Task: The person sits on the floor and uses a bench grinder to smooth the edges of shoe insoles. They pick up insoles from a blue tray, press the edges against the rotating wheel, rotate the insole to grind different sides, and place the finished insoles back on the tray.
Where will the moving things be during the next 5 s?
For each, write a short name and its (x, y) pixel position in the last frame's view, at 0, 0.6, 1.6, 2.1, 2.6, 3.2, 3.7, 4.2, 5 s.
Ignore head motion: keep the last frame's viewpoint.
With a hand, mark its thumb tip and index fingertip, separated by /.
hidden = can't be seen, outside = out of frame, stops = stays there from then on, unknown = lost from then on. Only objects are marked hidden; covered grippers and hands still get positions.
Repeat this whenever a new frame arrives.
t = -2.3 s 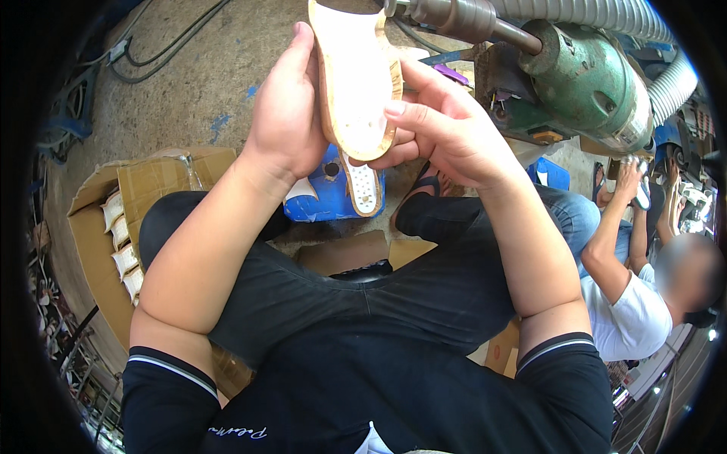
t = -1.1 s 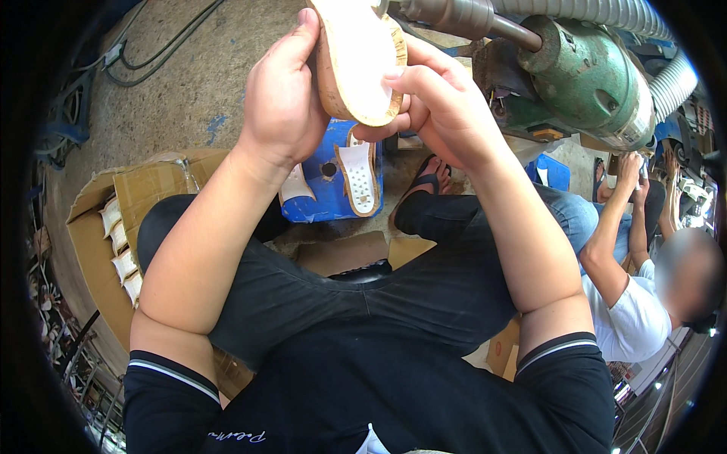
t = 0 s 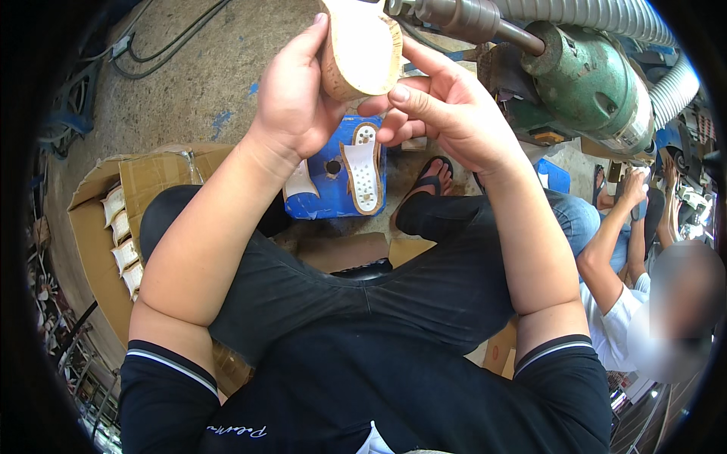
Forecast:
white shoe sole with cork-patterned edge: (361, 40) (364, 35) (361, 20) (364, 10) (362, 23) (362, 25) (360, 24) (361, 13) (355, 19)
left hand: (319, 19)/(371, 19) (316, 11)/(371, 14) outside/(373, 1) outside (320, 16)/(364, 12) (319, 17)/(364, 13) (315, 11)/(361, 5) outside (331, 13)/(358, 12)
right hand: (393, 96)/(381, 41) (392, 86)/(376, 34) (391, 47)/(367, 30) (400, 30)/(379, 19) (389, 60)/(381, 32) (379, 67)/(380, 34) (381, 59)/(376, 28) (390, 36)/(377, 26) (393, 49)/(379, 28)

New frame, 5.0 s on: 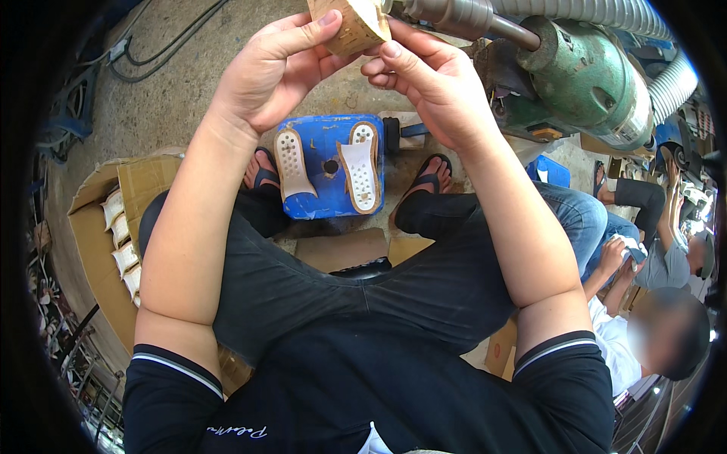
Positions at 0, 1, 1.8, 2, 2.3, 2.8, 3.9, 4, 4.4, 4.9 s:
white shoe sole with cork-patterned edge: (348, 18) (343, 5) (321, 4) (334, 7) (344, 9) (344, 9) (333, 0) (334, 0) outside (295, 3)
left hand: (323, 13)/(350, 11) (332, 5)/outside (332, 24)/(336, 3) (334, 17)/(343, 3) (325, 7)/(349, 2) (326, 4)/outside (342, 6)/outside (342, 7)/outside (340, 20)/outside (348, 33)/(346, 10)
right hand: (386, 47)/(372, 26) (390, 26)/(368, 20) (371, 39)/(363, 32) (368, 39)/(368, 34) (363, 37)/(370, 34) (366, 33)/(366, 26) (371, 28)/(364, 15) (371, 28)/(364, 15) (374, 26)/(365, 13) (379, 22)/(368, 13)

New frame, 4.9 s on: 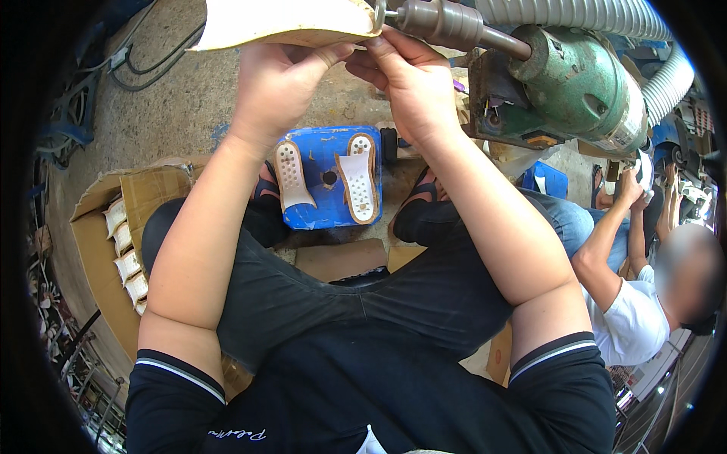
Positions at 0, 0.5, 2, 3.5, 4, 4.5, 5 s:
white shoe sole with cork-patterned edge: (291, 18) (297, 40) (345, 95) (353, 69) (353, 37) (351, 53) (351, 38)
left hand: (343, 48)/(341, 25) (355, 47)/(355, 26) (310, 66)/(316, 45) (318, 14)/(356, 10) outside (311, 28)/(355, 23) (311, 5)/(366, 9)
right hand: (373, 36)/(362, 27) (375, 30)/(359, 21) (359, 110)/(357, 55) (373, 86)/(369, 41) (380, 55)/(371, 34) (397, 85)/(385, 51) (404, 68)/(381, 36)

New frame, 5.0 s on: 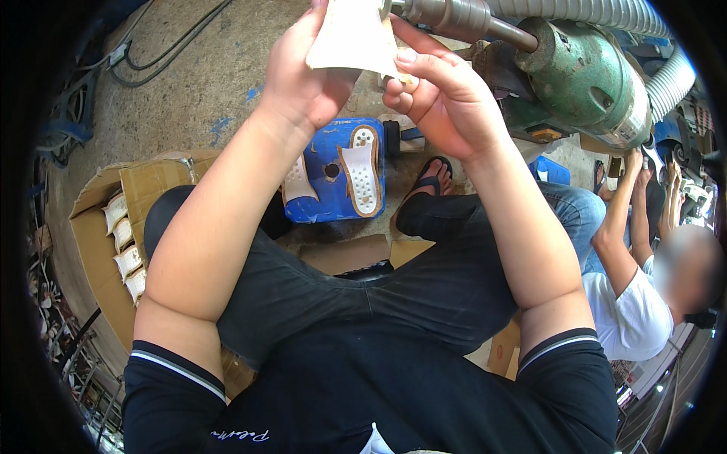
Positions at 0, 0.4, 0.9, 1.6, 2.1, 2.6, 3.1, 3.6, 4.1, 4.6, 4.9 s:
white shoe sole with cork-patterned edge: (357, 27) (355, 10) (352, 18) (348, 12) (343, 7) (342, 3) (345, 14) (347, 7) (355, 8) stops
left hand: outside outside (335, 1)/(367, 1) outside outside outside outside outside outside outside outside
right hand: (411, 57)/(387, 26) (409, 30)/(387, 16) (412, 54)/(392, 43) (403, 34)/(387, 27) (395, 26)/(384, 18) (390, 21)/(379, 14) (400, 38)/(378, 31) (398, 31)/(382, 20) (397, 25)/(384, 19) stops

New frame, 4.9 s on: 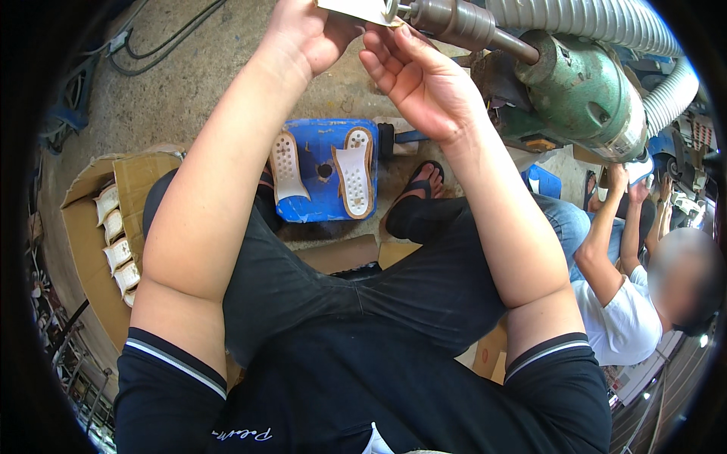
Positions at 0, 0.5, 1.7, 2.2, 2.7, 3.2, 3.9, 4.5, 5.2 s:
white shoe sole with cork-patterned edge: (360, 8) (360, 10) (358, 117) (365, 108) (369, 131) (369, 79) (358, 83) (365, 68) (364, 40)
left hand: outside outside (341, 50)/(392, 72) (347, 47)/(392, 75) (387, 111)/(378, 112) (324, 17)/(362, 33) (299, 19)/(377, 30) (317, 11)/(381, 19) outside
right hand: (406, 32)/(390, 24) (415, 41)/(394, 31) (385, 110)/(388, 68) (384, 105)/(408, 59) (395, 96)/(384, 98) (401, 94)/(375, 69) (374, 115)/(361, 71) (378, 97)/(368, 54) (377, 58)/(364, 35)

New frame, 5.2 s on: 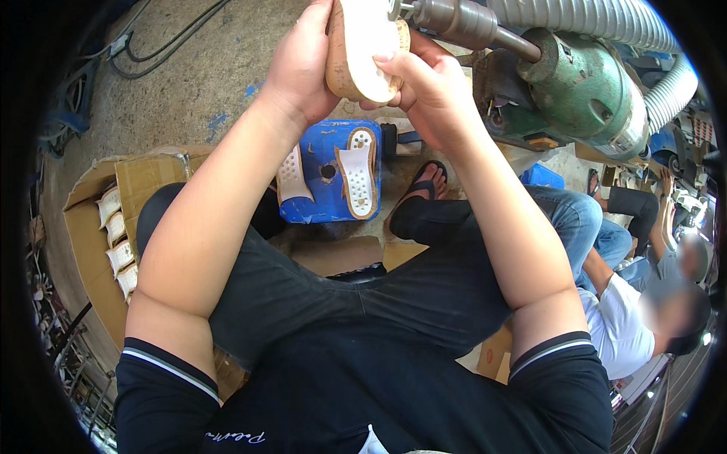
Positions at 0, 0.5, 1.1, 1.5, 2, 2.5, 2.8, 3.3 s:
white shoe sole with cork-patterned edge: (367, 40) (364, 57) (365, 42) (364, 37) (367, 28) (353, 42) (360, 37) (365, 27)
left hand: outside (327, 34)/(369, 38) (319, 17)/(370, 23) (330, 0)/(393, 16) outside/(386, 3) (323, 6)/(370, 19) outside/(375, 12) outside/(376, 2)
right hand: (380, 58)/(367, 35) (370, 97)/(371, 73) (399, 71)/(372, 46) (398, 62)/(372, 46) (403, 44)/(372, 34) (403, 64)/(374, 42) (401, 64)/(374, 39) (409, 48)/(375, 29)

